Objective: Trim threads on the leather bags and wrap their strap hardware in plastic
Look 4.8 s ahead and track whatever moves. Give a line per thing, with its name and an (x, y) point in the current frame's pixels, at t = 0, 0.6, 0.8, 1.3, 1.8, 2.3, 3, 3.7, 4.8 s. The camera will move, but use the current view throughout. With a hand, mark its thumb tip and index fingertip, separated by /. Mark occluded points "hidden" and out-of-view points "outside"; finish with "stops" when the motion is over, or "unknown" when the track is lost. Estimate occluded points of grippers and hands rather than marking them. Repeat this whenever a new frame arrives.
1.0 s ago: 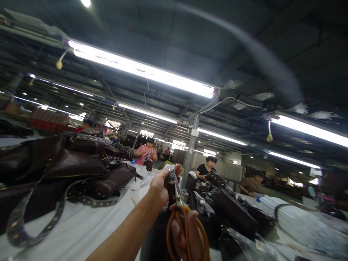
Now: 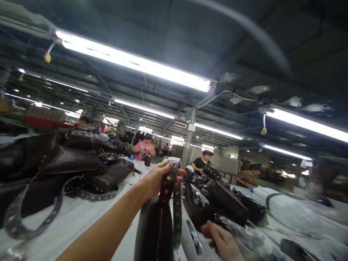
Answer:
dark brown leather bag with studded strap: (156, 231) (148, 238) (153, 230) (158, 236) (153, 232) (151, 229) (151, 240) (151, 249) (132, 228)
left hand: (175, 164)/(178, 165) (170, 190)/(172, 199) (174, 188)/(176, 199) (175, 188)/(176, 199) (173, 162)/(172, 183) (173, 167)/(176, 170) (166, 197)/(171, 198) (166, 202)/(169, 207) (111, 193)/(111, 196)
right hand: (205, 210)/(196, 221) (177, 157)/(176, 157) (176, 163)/(176, 161) (170, 183)/(168, 180) (165, 181)/(162, 185) (161, 199)/(162, 189) (160, 204)/(158, 191) (185, 163)/(185, 164) (264, 199)/(264, 202)

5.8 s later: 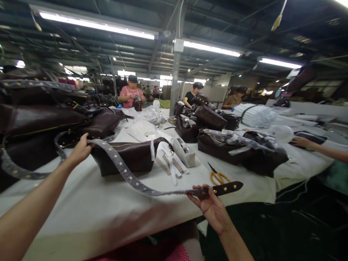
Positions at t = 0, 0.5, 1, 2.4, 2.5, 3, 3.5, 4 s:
left hand: (94, 142)/(87, 133) (90, 146)/(93, 142) (91, 148)/(96, 144) unknown
right hand: (210, 186)/(205, 186) (205, 214)/(203, 216) unknown

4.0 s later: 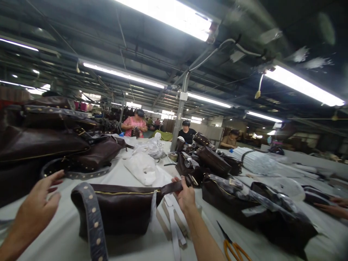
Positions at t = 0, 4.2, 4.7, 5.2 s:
small roll of clear plastic film: hidden (43, 235) (53, 243) outside
left hand: (61, 189)/(64, 172) (54, 232)/(46, 225) (63, 260)/(60, 229) outside/(157, 251)

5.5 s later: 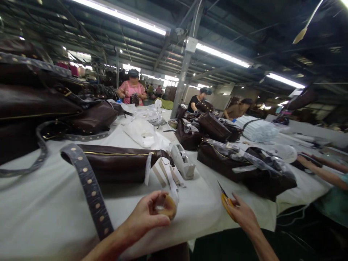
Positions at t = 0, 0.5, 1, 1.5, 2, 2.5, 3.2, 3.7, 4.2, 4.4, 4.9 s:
yellow-handled scissors: (227, 202) outside outside outside outside outside outside outside outside outside outside
small roll of clear plastic film: (166, 207) (189, 222) (185, 237) (185, 232) (184, 234) (183, 238) (186, 239) outside outside outside (184, 252)
left hand: (170, 224)/(170, 199) (198, 245)/(195, 215) outside/(192, 231) outside/(190, 225) outside/(187, 228) outside/(186, 231) (195, 257)/(185, 231) outside outside outside outside/(191, 249)
right hand: (224, 202)/(227, 196) outside/(222, 250) outside outside outside outside outside outside outside outside outside

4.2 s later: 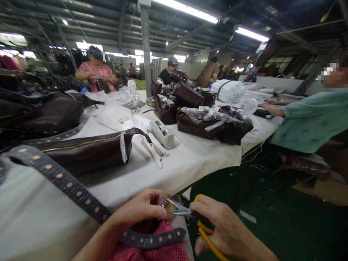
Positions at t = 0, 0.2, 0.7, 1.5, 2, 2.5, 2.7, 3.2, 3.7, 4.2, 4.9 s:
yellow-handled scissors: (197, 217) (196, 220) (198, 224) (195, 221) (194, 222) (197, 221) (193, 217) (196, 228) (191, 223) (190, 223) (190, 218)
small roll of clear plastic film: (167, 207) (167, 207) (164, 201) (166, 203) (167, 204) (165, 202) (168, 201) (169, 204) (168, 200) (166, 200) (165, 199)
left hand: (168, 219)/(175, 212) (171, 220)/(176, 207) (171, 213)/(171, 197) (174, 220)/(170, 198) (168, 220)/(173, 194) (171, 219)/(169, 192) (175, 217)/(170, 191) (167, 208)/(167, 194) (167, 209)/(168, 191) (170, 215)/(166, 190) (171, 212)/(162, 191)
right hand: (188, 243)/(193, 221) (185, 247)/(192, 224) (186, 243)/(191, 226) (186, 234)/(192, 225) (183, 239)/(189, 223) (187, 232)/(192, 220) (184, 234)/(190, 216) (186, 237)/(193, 228) (180, 230)/(187, 224) (180, 233)/(186, 226) (181, 230)/(186, 216)

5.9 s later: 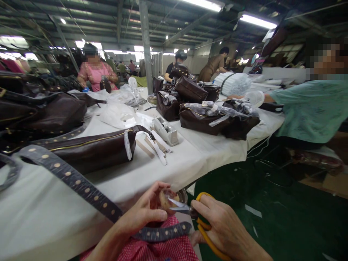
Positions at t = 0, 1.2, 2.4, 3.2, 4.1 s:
small roll of clear plastic film: (167, 201) (174, 198) (172, 196) (175, 198) (176, 199)
left hand: (168, 217)/(170, 188) (181, 217)/(175, 190) (176, 206)/(172, 189) (180, 210)/(173, 193) (178, 210)/(175, 191)
right hand: (188, 229)/(194, 214) (190, 223)/(196, 214) (188, 221)/(194, 213) (188, 219)/(194, 210) (190, 219)/(196, 211)

